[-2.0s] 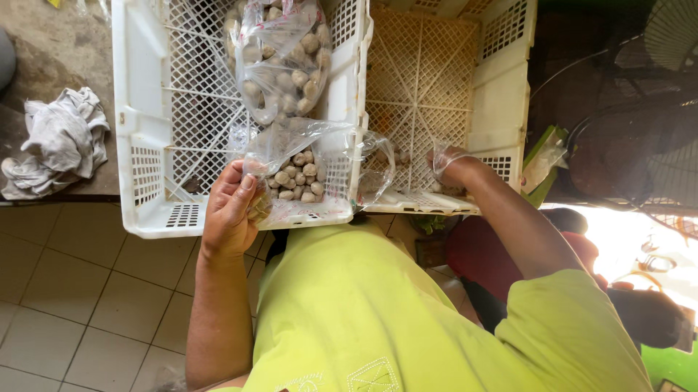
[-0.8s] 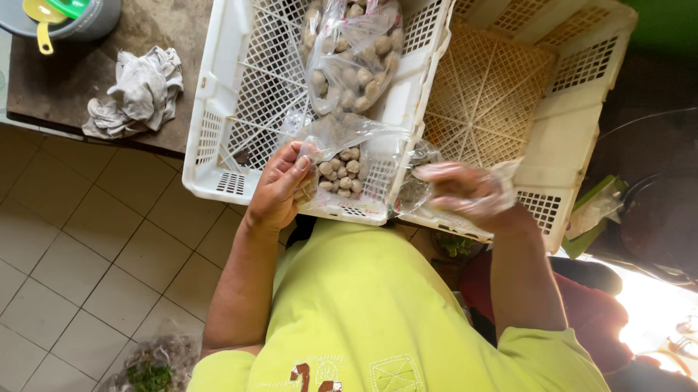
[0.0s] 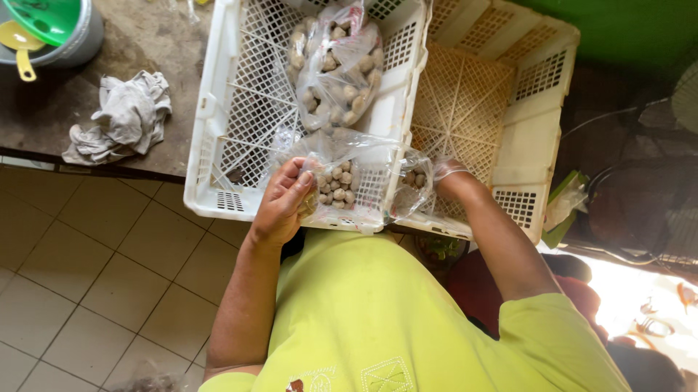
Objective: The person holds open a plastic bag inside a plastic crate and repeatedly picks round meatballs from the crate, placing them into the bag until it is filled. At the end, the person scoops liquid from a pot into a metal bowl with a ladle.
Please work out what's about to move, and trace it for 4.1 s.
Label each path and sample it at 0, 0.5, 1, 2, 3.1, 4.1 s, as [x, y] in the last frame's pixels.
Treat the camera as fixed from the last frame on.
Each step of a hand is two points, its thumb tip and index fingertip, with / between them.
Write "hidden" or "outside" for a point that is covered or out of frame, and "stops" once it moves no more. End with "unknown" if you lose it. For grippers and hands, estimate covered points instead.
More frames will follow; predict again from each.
left hand: [308, 176]/[314, 167] [308, 172]/[314, 164] [294, 168]/[299, 162] [306, 171]/[312, 165] [297, 173]/[304, 168] [287, 176]/[279, 162]
right hand: [432, 171]/[431, 167] [414, 166]/[409, 153] [409, 171]/[406, 169] [431, 155]/[433, 144] [396, 176]/[389, 166] [456, 221]/[458, 205]

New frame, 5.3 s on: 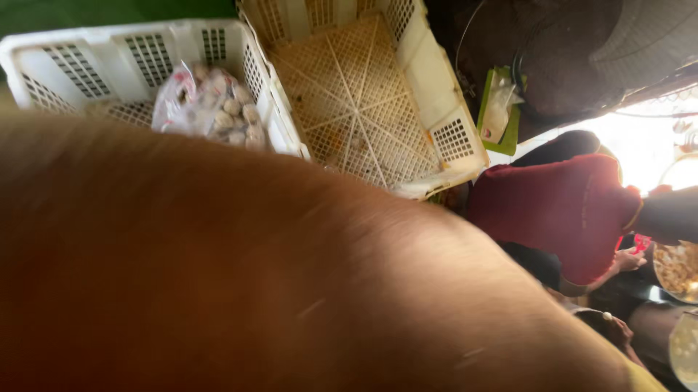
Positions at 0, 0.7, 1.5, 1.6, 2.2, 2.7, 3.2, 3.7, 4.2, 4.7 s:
clear plastic bag of small meatballs: hidden [263, 216] [257, 228] [257, 228] [258, 223] [262, 222] [248, 231] [241, 233] [264, 223] [256, 226]
left hand: [208, 248]/[191, 235] [215, 243]/[204, 233] [221, 236]/[204, 225] [224, 237]/[208, 226] [229, 242]/[219, 229] [223, 239]/[212, 232] [214, 238]/[201, 231] [207, 242]/[199, 234] [220, 244]/[216, 236] [232, 239]/[200, 236]
right hand: [131, 183]/[115, 174] [346, 149]/[348, 147] [302, 227]/[300, 217] [282, 233]/[277, 223] [332, 140]/[329, 136] [316, 157]/[315, 154] [276, 226]/[271, 218] [256, 210]/[238, 202] [312, 235]/[300, 231] [332, 196]/[333, 195]

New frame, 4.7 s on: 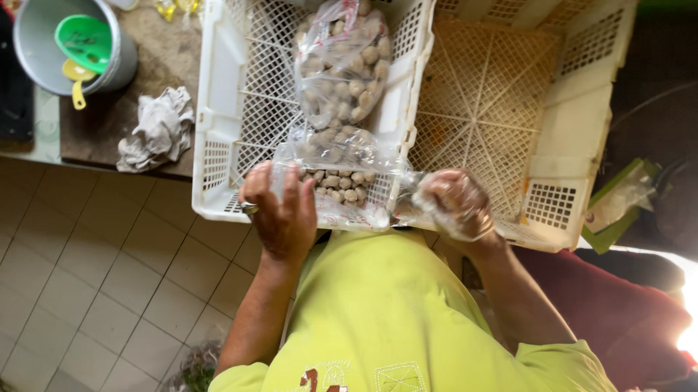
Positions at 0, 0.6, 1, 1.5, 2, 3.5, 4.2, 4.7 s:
clear plastic bag of small meatballs: [337, 181] [335, 164] [340, 165] [323, 170] [323, 170] [327, 163] [326, 164] [324, 171]
red-printed plastic bag of larger meatballs: [342, 65] [342, 65] [342, 65] [342, 65] [342, 65] [342, 65] [342, 65] [341, 39]
left hand: [311, 179]/[291, 163] [312, 173]/[300, 145] [306, 153]/[309, 136] [300, 186]/[285, 140] [296, 166]/[288, 148] [285, 146]/[282, 143] [300, 147]/[267, 107] [350, 85]/[351, 73]
right hand: [415, 194]/[417, 194] [344, 192]/[335, 180] [365, 163]/[349, 131] [349, 153]/[337, 117] [344, 155]/[340, 126] [363, 203]/[340, 195] [376, 201]/[361, 188] [345, 62]/[350, 30]

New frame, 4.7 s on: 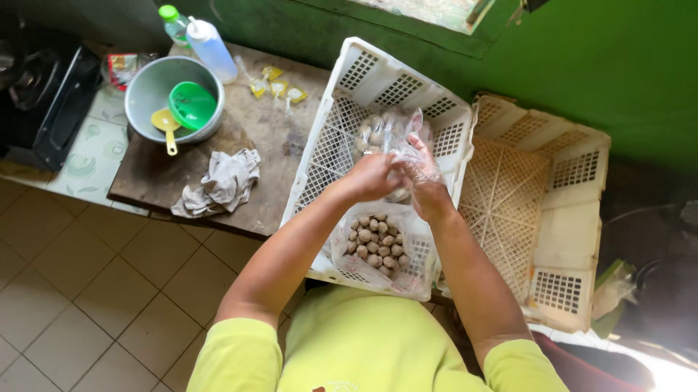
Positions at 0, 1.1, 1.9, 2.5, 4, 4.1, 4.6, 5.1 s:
red-printed plastic bag of larger meatballs: [395, 142] [398, 147] [397, 154] [392, 160] [387, 157] [386, 160] [382, 164] [388, 165]
left hand: [404, 177]/[403, 168] [400, 180]/[402, 172] [380, 142]/[387, 136] [356, 140]/[356, 146] [351, 157]/[357, 156] [360, 160]/[360, 162] [346, 140]/[354, 143] [359, 147]/[360, 155]
right hand: [404, 160]/[409, 138] [408, 167]/[407, 151] [395, 177]/[392, 156] [433, 177]/[430, 167] [365, 189]/[350, 176] [369, 191]/[354, 180] [398, 190]/[389, 159] [400, 195]/[387, 191]

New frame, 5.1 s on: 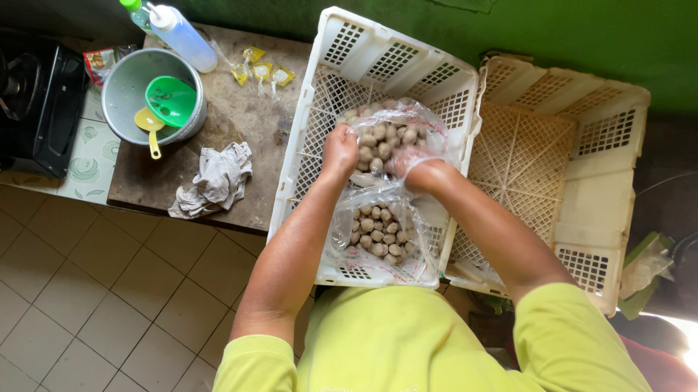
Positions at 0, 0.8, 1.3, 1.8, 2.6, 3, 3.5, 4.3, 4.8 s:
clear plastic bag of small meatballs: [381, 232] [381, 232] [381, 232] [381, 232] [374, 232] [399, 235] [378, 236] [361, 240] [383, 239]
left hand: [356, 126]/[358, 134] [354, 122]/[352, 123] [355, 127]/[355, 128] [361, 128]/[356, 128] [341, 223]/[359, 191] [338, 242]/[354, 215] [338, 235]/[347, 213] [311, 238]/[317, 219] [327, 243]/[338, 231]
right hand: [405, 174]/[391, 170] [384, 157]/[384, 125] [377, 178]/[362, 169] [393, 154]/[383, 136] [366, 240]/[368, 202] [347, 255]/[351, 234] [342, 241]/[352, 222] [361, 242]/[374, 219] [354, 253]/[351, 232]

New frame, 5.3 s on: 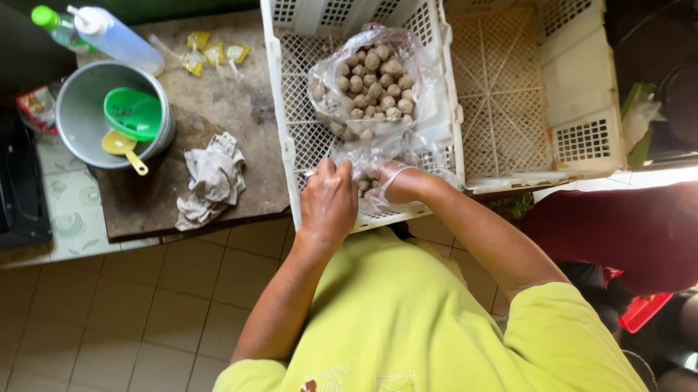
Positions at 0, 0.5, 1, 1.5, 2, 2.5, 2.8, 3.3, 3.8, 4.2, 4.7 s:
clear plastic bag of small meatballs: [376, 176] [373, 172] [371, 176] [380, 174] [390, 169] [378, 169] [374, 162] [379, 168] [385, 172] stops
left hand: [350, 181]/[344, 177] [342, 165]/[342, 173] [325, 156]/[333, 164] [354, 168]/[333, 144] [379, 150]/[378, 130] [358, 133]/[359, 125] [395, 193]/[396, 168] [418, 220]/[400, 202] [337, 174]/[334, 163] [333, 178]/[331, 170] [328, 179]/[329, 174]
right hand: [368, 195]/[361, 176] [379, 179]/[362, 170] [391, 193]/[369, 180] [400, 190]/[391, 164] [409, 161]/[405, 131] [403, 138]/[399, 134] [420, 121]/[414, 116] [425, 117]/[420, 116] [431, 141]/[428, 128] [423, 168]/[427, 155] [360, 86]/[361, 48]

